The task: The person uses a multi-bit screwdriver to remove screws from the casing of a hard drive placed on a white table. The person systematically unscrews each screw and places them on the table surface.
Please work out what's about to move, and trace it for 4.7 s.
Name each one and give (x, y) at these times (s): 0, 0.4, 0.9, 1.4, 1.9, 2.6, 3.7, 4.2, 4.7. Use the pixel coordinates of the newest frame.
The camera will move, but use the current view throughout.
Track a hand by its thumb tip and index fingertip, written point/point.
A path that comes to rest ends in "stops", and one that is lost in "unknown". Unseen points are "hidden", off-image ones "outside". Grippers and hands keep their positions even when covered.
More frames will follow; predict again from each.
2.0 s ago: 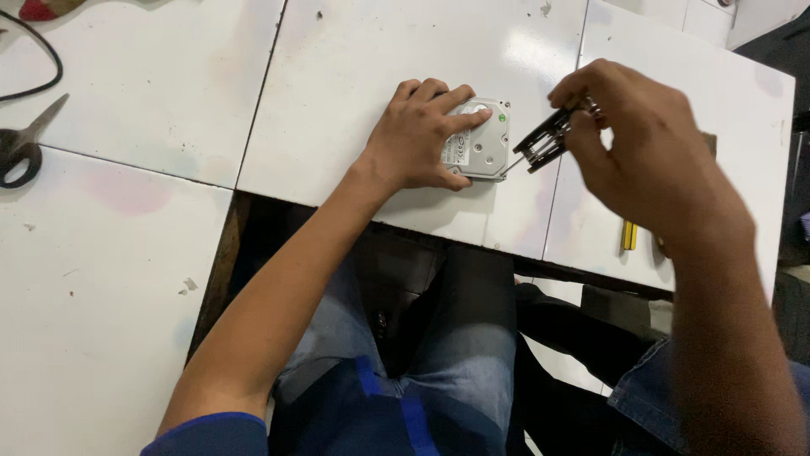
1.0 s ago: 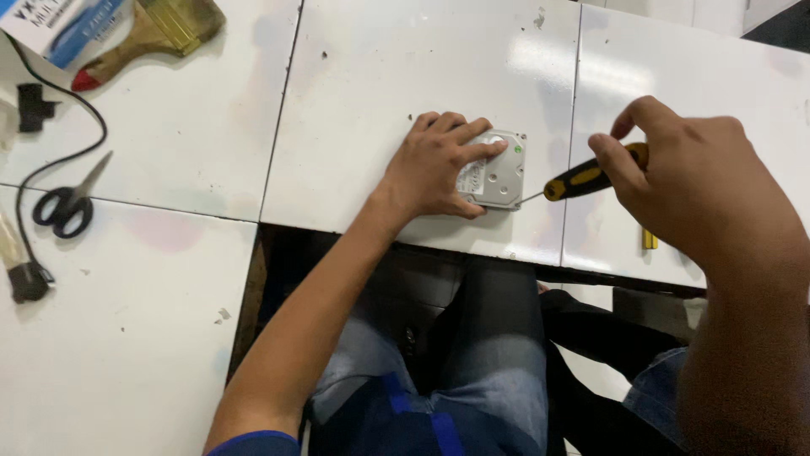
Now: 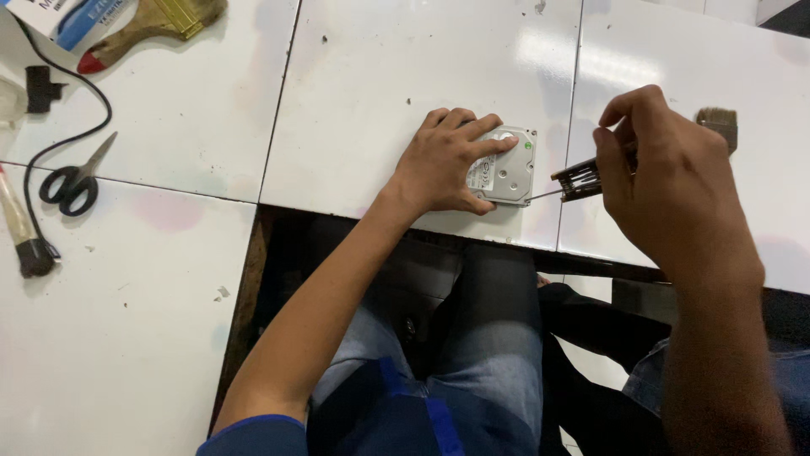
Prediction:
black and yellow folding multi-bit screwdriver: (587, 177) (581, 170) (538, 174) (504, 168) (501, 186) (519, 163) (506, 176) (509, 176) (514, 185)
small metal screw: (525, 200) (527, 198) (495, 204) (470, 208) stops
left hand: (489, 208)/(512, 144) (487, 207)/(511, 141) (455, 212)/(479, 146) (438, 211)/(456, 145) stops
right hand: (606, 133)/(615, 124) (599, 154)/(621, 104) (533, 165)/(550, 149) (517, 149)/(520, 131) (507, 186)/(493, 185) (509, 169)/(524, 123) (518, 113)/(548, 125) (513, 131)/(561, 151) (518, 147)/(554, 143)

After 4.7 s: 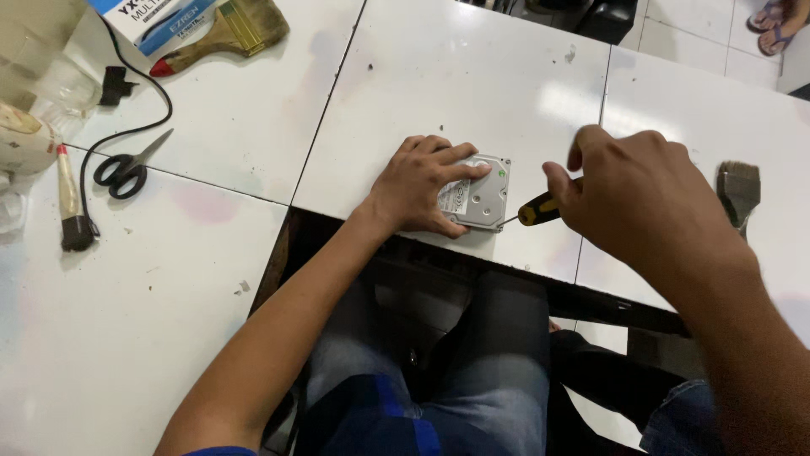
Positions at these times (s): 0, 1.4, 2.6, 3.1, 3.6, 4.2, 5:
black and yellow folding multi-bit screwdriver: (542, 208) (546, 194) (548, 196) (539, 199) (543, 206) (539, 203) (546, 184)
right hand: (549, 171)/(583, 172) (548, 186)/(537, 163) (560, 178)/(565, 160) (536, 150)/(578, 142) (543, 162)/(596, 160) (543, 147)/(574, 178) (535, 157)/(571, 130)

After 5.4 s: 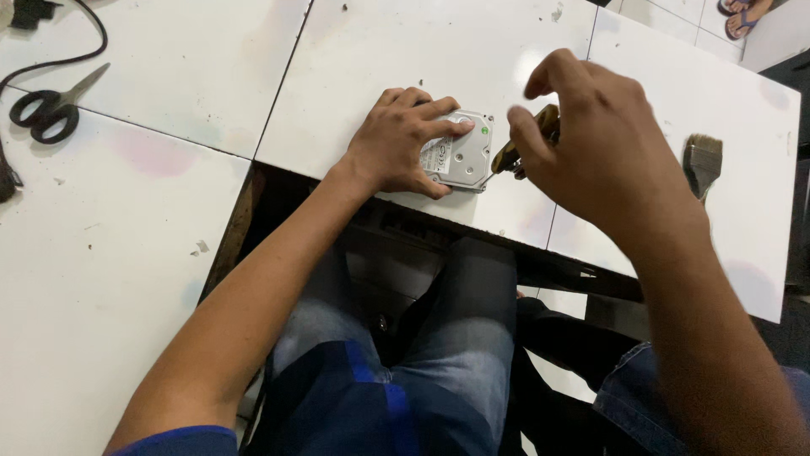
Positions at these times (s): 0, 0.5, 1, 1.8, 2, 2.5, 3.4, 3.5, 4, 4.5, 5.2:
black and yellow folding multi-bit screwdriver: (526, 143) (538, 146) (547, 145) (507, 156) (503, 150) (521, 147) (536, 151) (543, 149) (524, 155) (527, 151) (568, 131)
left hand: (447, 197)/(468, 128) (447, 193)/(468, 128) (445, 195)/(470, 128) (446, 194)/(469, 127) (446, 194)/(468, 127) (444, 193)/(468, 127) (443, 192)/(469, 125) (443, 191)/(469, 124) (444, 190)/(468, 126) (446, 192)/(469, 127) (480, 179)/(481, 172)
right hand: (515, 112)/(532, 95) (540, 142)/(551, 109) (545, 125)/(573, 109) (509, 109)/(531, 129) (508, 97)/(527, 112) (530, 162)/(518, 130) (538, 124)/(574, 113) (543, 148)/(549, 118) (551, 136)/(545, 149) (521, 137)/(557, 117) (551, 129)/(582, 111)

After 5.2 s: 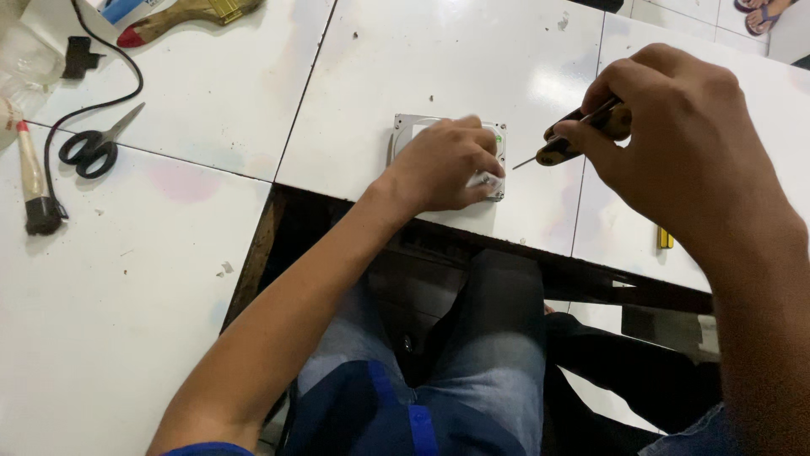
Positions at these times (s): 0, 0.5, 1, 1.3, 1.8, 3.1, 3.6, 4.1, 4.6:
black and yellow folding multi-bit screwdriver: (582, 133) (593, 128) (592, 130) (580, 128) (578, 109) (549, 138) (536, 144) (526, 157) (500, 160)
small metal screw: (499, 194) hidden hidden hidden hidden (373, 113) stops
left hand: (497, 189)/(497, 183) (501, 192)/(493, 193) (442, 118)/(444, 119) (376, 112)/(378, 112) (368, 113)/(379, 106) (459, 204)/(479, 156) (460, 203)/(478, 162) stops
right hand: (564, 132)/(595, 112) (579, 118)/(611, 104) (582, 124)/(609, 111) (567, 120)/(597, 109) (551, 109)/(597, 78) (542, 113)/(584, 108) (529, 146)/(546, 126) (519, 159)/(534, 140) (488, 160)/(510, 136)

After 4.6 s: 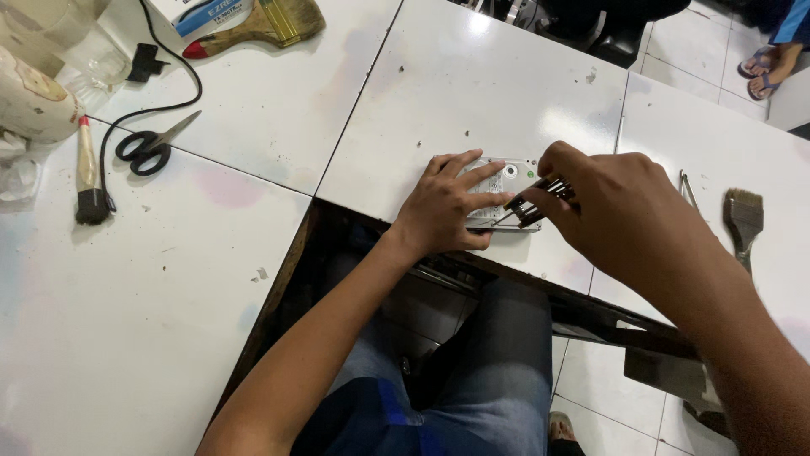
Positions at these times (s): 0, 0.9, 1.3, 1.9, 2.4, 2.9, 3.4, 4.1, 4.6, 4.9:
black and yellow folding multi-bit screwdriver: (540, 200) (549, 192) (554, 193) (544, 196) (544, 198) (539, 201) (542, 192) (548, 195) (542, 201) (549, 186)
left hand: (488, 233)/(509, 199) (488, 234)/(510, 200) (488, 234)/(510, 200) (491, 236)/(510, 200) (487, 241)/(511, 199) (489, 236)/(510, 203) (490, 233)/(511, 202) (490, 235)/(511, 202) (494, 236)/(513, 201) (492, 235)/(499, 157)
right hand: (530, 199)/(551, 179) (545, 177)/(569, 170) (553, 178)/(572, 174) (536, 195)/(562, 179) (547, 207)/(554, 195) (530, 167)/(563, 161) (546, 151)/(563, 141) (561, 154)/(603, 163) (552, 160)/(582, 159) (548, 182)/(565, 152)

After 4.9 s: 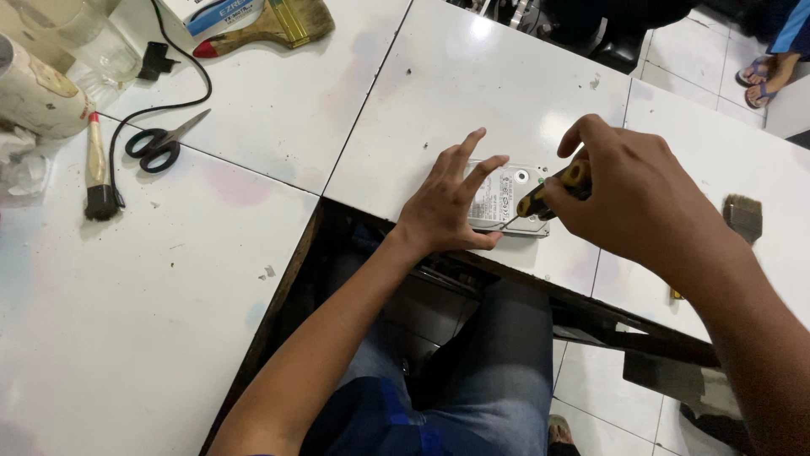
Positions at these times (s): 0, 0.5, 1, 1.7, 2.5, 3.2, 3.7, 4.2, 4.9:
black and yellow folding multi-bit screwdriver: (556, 189) (549, 208) (548, 193) (553, 182) (548, 193) (548, 187) (553, 200) (558, 195) (552, 201)
left hand: (496, 237)/(505, 160) (500, 237)/(494, 140) (500, 236)/(495, 141) (499, 235)/(499, 148) (498, 236)/(502, 157) (498, 236)/(503, 161) (499, 236)/(503, 162) (499, 234)/(501, 176) (500, 235)/(501, 176)
right hand: (555, 185)/(572, 156) (556, 171)/(599, 189) (554, 140)/(569, 160) (551, 184)/(545, 153) (552, 155)/(574, 145) (534, 169)/(565, 160) (567, 154)/(607, 167) (566, 189)/(556, 169) (550, 174)/(596, 172)

